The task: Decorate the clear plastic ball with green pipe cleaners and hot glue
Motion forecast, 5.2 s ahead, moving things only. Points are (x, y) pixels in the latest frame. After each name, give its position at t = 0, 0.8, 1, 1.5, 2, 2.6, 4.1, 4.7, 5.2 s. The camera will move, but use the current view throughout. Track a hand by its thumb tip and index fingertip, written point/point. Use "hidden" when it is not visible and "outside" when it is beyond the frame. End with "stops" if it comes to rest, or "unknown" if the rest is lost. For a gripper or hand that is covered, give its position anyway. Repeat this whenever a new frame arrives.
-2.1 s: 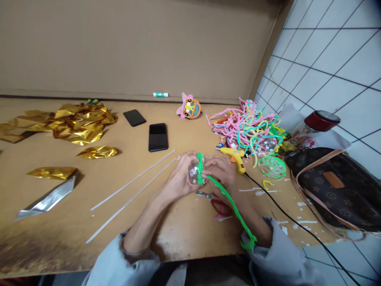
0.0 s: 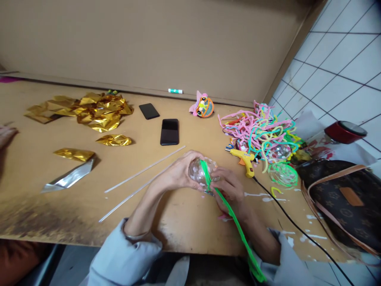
long green pipe cleaner: (229, 208) (229, 206) (229, 207) (229, 206) (230, 205) (231, 203) (232, 190) (234, 183) (234, 182)
left hand: (206, 191)/(204, 162) (207, 189)/(209, 164) (206, 189)/(208, 165) (207, 189)/(207, 165) (207, 187)/(209, 166) (208, 186)/(210, 164) (207, 172)/(212, 158) stops
right hand: (214, 187)/(211, 189) (215, 186)/(211, 188) (214, 186)/(211, 188) (214, 187)/(210, 189) (214, 185)/(210, 187) (215, 184)/(211, 186) (212, 169)/(208, 169) (212, 165)/(211, 165) (214, 164)/(210, 166)

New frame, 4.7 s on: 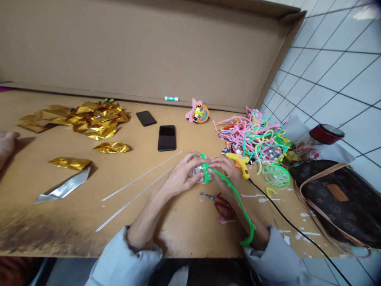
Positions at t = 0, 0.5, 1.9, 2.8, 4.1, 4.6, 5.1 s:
long green pipe cleaner: (230, 185) (230, 184) (224, 180) (224, 178) (227, 178) (226, 178) (226, 173)
left hand: (205, 173)/(209, 162) (205, 173)/(210, 162) (208, 180)/(207, 157) (208, 179)/(207, 156) (208, 177)/(204, 154) stops
right hand: (209, 168)/(208, 169) (210, 167)/(207, 169) (213, 172)/(208, 166) (212, 171)/(208, 165) (245, 167)/(246, 161) (241, 162)/(250, 159) (241, 162)/(247, 166)

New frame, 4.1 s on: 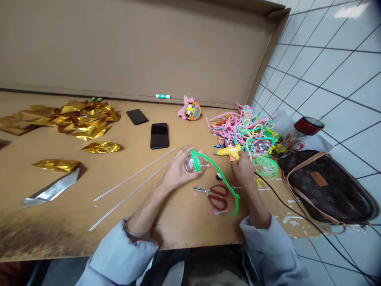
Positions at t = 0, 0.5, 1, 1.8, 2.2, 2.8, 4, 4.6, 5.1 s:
right hand: (236, 161)/(238, 155) (232, 155)/(241, 152) (231, 155)/(237, 159) (227, 158)/(231, 163) (228, 159)/(231, 163) (228, 160)/(230, 163) (229, 161)/(231, 165) stops

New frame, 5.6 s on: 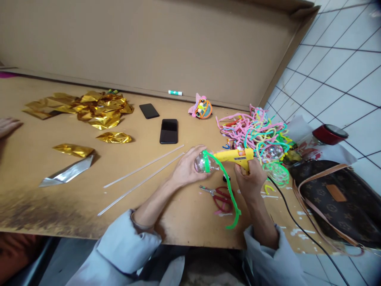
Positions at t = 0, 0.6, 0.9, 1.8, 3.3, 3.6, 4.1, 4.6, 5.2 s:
long green pipe cleaner: (224, 171) (226, 171) (225, 171) (223, 172) (228, 171) (230, 172) (231, 172) (233, 177) (229, 185)
yellow hot glue gun: (239, 156) (239, 156) (238, 156) (238, 156) (246, 155) (243, 160) (246, 165) stops
right hand: (240, 163)/(241, 169) (240, 163)/(241, 168) (240, 164)/(241, 167) (240, 164)/(241, 168) (240, 160)/(246, 162) (240, 163)/(248, 166) (219, 163)/(217, 154) (218, 169)/(214, 163) (217, 168)/(209, 170)

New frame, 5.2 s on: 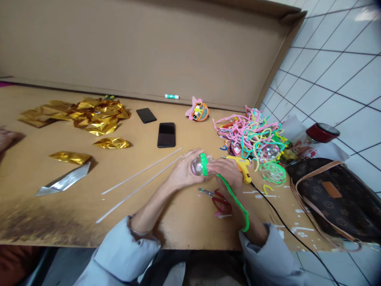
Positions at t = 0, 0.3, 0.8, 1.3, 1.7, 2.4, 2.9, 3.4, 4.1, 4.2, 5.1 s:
long green pipe cleaner: (227, 186) (225, 186) (224, 187) (224, 187) (224, 187) (215, 193) (215, 193) (212, 198) (207, 200) (207, 201) (205, 204)
right hand: (214, 170)/(206, 172) (213, 172)/(205, 173) (211, 172)/(204, 172) (211, 171)/(205, 172) (210, 171)/(205, 171) (214, 170)/(204, 169) (213, 167)/(206, 165) (210, 167)/(206, 162) (212, 167)/(207, 164) (209, 166)/(205, 165) (208, 163)/(205, 166)

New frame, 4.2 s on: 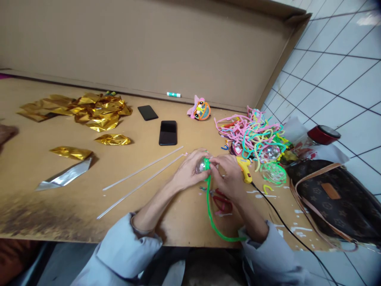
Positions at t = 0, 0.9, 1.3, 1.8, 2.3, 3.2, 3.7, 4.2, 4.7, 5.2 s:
long green pipe cleaner: (208, 199) (206, 202) (206, 202) (207, 203) (207, 201) (218, 199) (222, 199) (225, 197) stops
right hand: (211, 165)/(208, 164) (210, 162)/(207, 165) (216, 159)/(212, 164) (216, 163)/(211, 164) (213, 178)/(205, 177) (213, 176)/(207, 177) stops

